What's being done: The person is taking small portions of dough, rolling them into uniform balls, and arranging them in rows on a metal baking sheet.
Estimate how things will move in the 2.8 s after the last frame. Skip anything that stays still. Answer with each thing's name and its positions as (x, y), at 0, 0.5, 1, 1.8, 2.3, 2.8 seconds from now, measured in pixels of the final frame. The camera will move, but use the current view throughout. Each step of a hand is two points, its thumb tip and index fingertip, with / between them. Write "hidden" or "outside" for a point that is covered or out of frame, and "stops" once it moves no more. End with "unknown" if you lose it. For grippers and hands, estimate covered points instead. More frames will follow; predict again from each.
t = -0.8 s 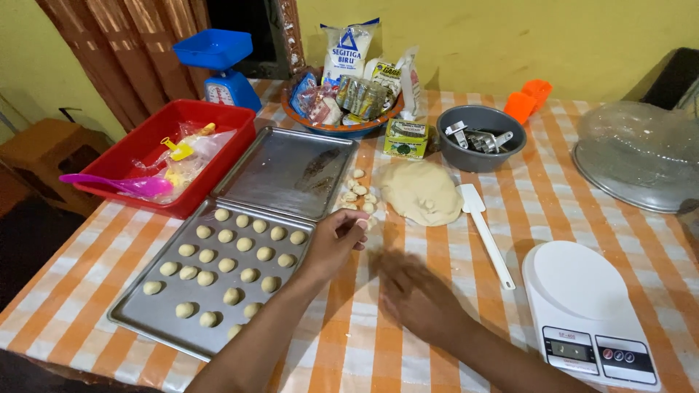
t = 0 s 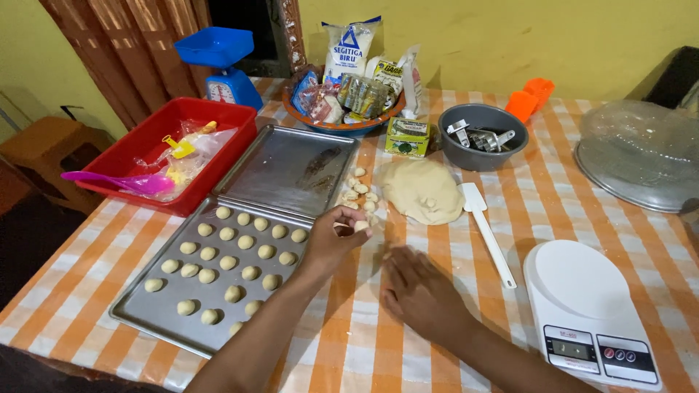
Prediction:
left hand: (371, 230)/(366, 222) (361, 221)/(368, 214) (360, 228)/(368, 216) (368, 231)/(367, 219) (361, 226)/(368, 215) (358, 217)/(366, 212)
right hand: (384, 291)/(386, 264) (385, 292)/(385, 273) (386, 296)/(376, 276) (388, 290)/(376, 264) (389, 290)/(393, 264) (390, 289)/(382, 280)

